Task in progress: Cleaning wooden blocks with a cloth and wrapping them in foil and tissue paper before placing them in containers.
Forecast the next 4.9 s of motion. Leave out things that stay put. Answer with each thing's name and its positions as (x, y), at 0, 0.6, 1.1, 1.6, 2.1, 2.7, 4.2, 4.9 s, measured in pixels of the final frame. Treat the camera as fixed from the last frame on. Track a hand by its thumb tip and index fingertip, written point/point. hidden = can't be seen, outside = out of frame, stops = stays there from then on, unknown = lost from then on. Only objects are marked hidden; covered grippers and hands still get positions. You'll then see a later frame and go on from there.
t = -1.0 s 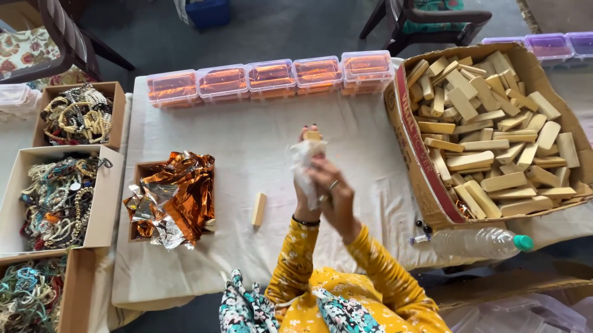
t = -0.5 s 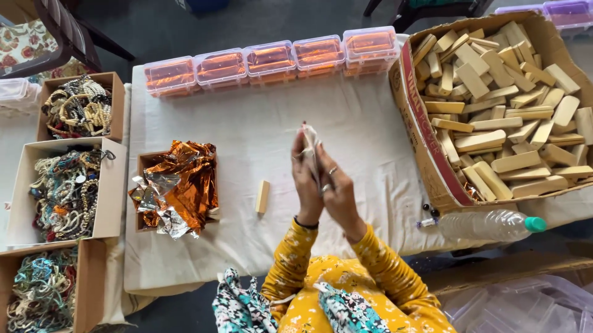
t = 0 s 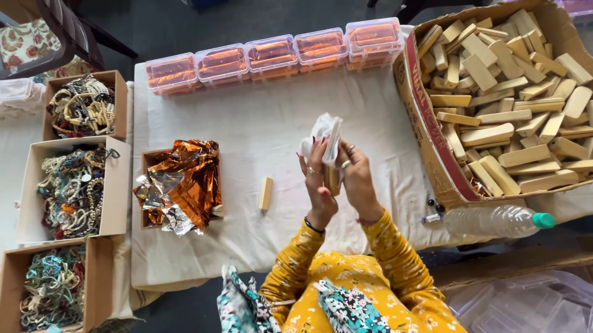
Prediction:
light wooden block: (331, 168) (314, 149) (317, 149) (331, 164) (328, 165) (314, 152) (320, 157) (331, 169)
white cleaning cloth: (324, 136) (320, 168) (322, 168) (329, 161) (322, 143) (318, 165) (326, 181) (332, 186)
left hand: (314, 184)/(316, 139) (316, 177)/(297, 130) (301, 171)/(302, 127) (322, 186)/(314, 141) (343, 185)/(312, 139) (331, 178)/(300, 135) (347, 191)/(314, 132) (347, 201)/(317, 137)
right hand: (335, 154)/(326, 142) (328, 166)/(322, 158) (332, 166)/(323, 162) (333, 165)/(326, 159) (332, 154)/(323, 148) (322, 172)/(314, 165) (333, 173)/(321, 171) (338, 166)/(320, 163)

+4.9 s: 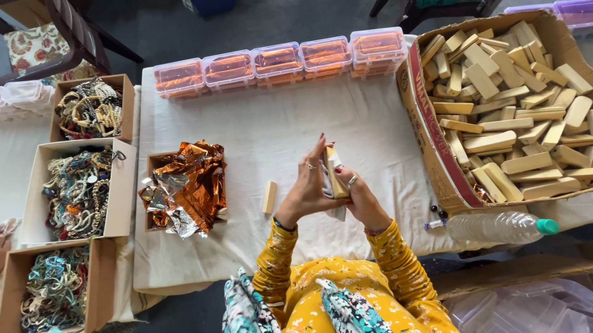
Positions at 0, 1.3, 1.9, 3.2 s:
light wooden block: (335, 172) (324, 175) (320, 181) (320, 183)
white cleaning cloth: (335, 190) (312, 186) (330, 169) (333, 177)
left hand: (350, 204)/(321, 141) (302, 185)/(316, 154) (307, 186)/(321, 159) (306, 188)/(324, 159)
right hand: (341, 169)/(324, 167) (322, 198)/(322, 190) (332, 186)/(332, 178) (333, 192)/(334, 183)

